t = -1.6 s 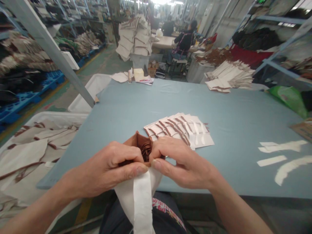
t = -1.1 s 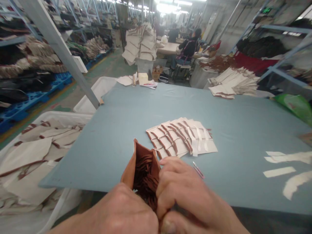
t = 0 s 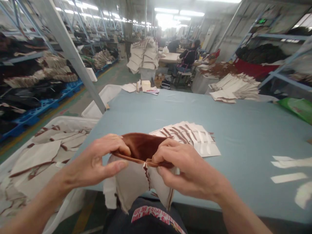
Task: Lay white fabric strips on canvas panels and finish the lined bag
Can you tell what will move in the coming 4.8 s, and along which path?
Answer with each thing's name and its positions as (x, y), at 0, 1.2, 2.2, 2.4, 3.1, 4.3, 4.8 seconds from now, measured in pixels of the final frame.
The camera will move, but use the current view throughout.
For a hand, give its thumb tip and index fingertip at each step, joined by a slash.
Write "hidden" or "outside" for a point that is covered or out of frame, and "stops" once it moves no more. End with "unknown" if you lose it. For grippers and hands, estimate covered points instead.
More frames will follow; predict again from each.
cream canvas bag with brown lining: (140, 170) (153, 195) (154, 193) (153, 193) (152, 185) (162, 181) (158, 181)
left hand: (127, 161)/(127, 161) (154, 161)/(152, 177) (150, 168)/(145, 177) (151, 165)/(147, 174) (147, 157)/(144, 166) unknown
right hand: (163, 165)/(156, 172) (157, 170)/(166, 174) (160, 163)/(158, 167) (163, 158)/(160, 167) (157, 160)/(156, 158) (163, 159)/(163, 165) (165, 161)/(164, 165)

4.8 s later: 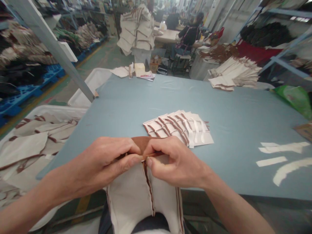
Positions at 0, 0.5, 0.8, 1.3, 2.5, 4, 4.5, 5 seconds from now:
cream canvas bag with brown lining: (144, 189) (135, 188) (134, 176) (138, 177) (141, 167) (139, 166) (131, 171) (134, 170)
left hand: (137, 156)/(133, 165) (137, 163)/(132, 159) (129, 145)/(130, 156) (143, 137)/(134, 158) (126, 161)/(114, 182) (132, 139)/(129, 153) (132, 140)/(125, 157) (132, 141)/(120, 159)
right hand: (153, 162)/(152, 168) (144, 165)/(147, 169) (148, 154)/(146, 162) (149, 149)/(153, 154) (144, 158)/(148, 156) (142, 144)/(142, 147) (140, 145)/(141, 150) (142, 148)/(149, 151)

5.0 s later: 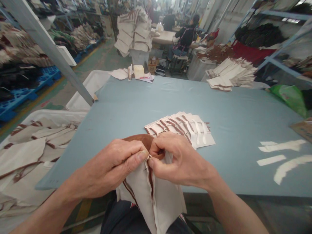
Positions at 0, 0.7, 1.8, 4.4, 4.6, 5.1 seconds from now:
cream canvas bag with brown lining: (150, 185) (149, 175) (144, 180) (151, 190) (152, 190) (153, 189)
left hand: (145, 152)/(133, 172) (142, 153)/(142, 163) (136, 151)/(139, 155) (133, 160)/(126, 172) (132, 161)/(134, 166) (130, 165)/(141, 167)
right hand: (154, 158)/(162, 162) (150, 151)/(150, 154) (149, 146)/(148, 150) (144, 163)/(148, 164) (145, 161)/(149, 163) (148, 159)/(151, 165)

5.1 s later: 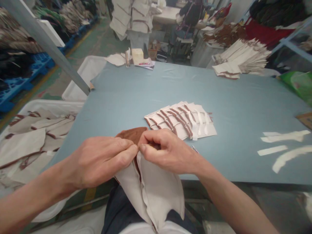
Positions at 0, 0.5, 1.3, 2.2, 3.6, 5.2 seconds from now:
cream canvas bag with brown lining: (151, 182) (164, 190) (163, 218) (149, 206) (174, 197) (153, 205)
left hand: (125, 157)/(138, 159) (127, 157)/(145, 157) (144, 169)/(148, 177) (140, 195)/(134, 166) (164, 171)/(156, 185) (105, 185)/(101, 202)
right hand: (145, 150)/(149, 156) (141, 149)/(149, 163) (152, 179)/(164, 181) (152, 171)/(150, 181) (169, 165)/(171, 175) (185, 187)/(192, 179)

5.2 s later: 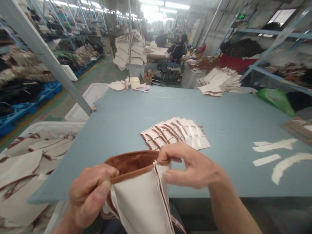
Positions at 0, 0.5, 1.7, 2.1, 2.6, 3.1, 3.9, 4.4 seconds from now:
cream canvas bag with brown lining: (139, 194) (141, 185) (143, 175) (142, 177) (142, 184) (142, 183) (140, 191) (135, 191)
left hand: (105, 178)/(100, 199) (132, 174)/(134, 177) (140, 163)/(139, 177) (140, 159)/(138, 176) (144, 172)/(141, 182) (141, 169)/(143, 178) (141, 174)/(134, 188) (135, 166)/(129, 174)
right hand: (161, 177)/(167, 172) (135, 179)/(148, 176) (144, 169)/(150, 164) (144, 164)/(151, 164) (143, 172)/(151, 171) (148, 167)/(147, 168) (152, 170)/(149, 177) (140, 162)/(144, 169)

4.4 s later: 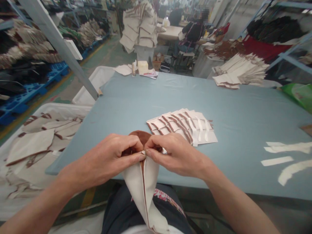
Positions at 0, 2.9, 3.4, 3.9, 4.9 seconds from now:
cream canvas bag with brown lining: (143, 179) hidden hidden (165, 139) (144, 161)
white fabric strip: (195, 136) (191, 118) (193, 118) (196, 111) (139, 132)
right hand: (149, 151)/(153, 158) (188, 121)/(191, 123) (190, 120)/(191, 120) (199, 113)/(197, 122) (151, 141)/(148, 136)

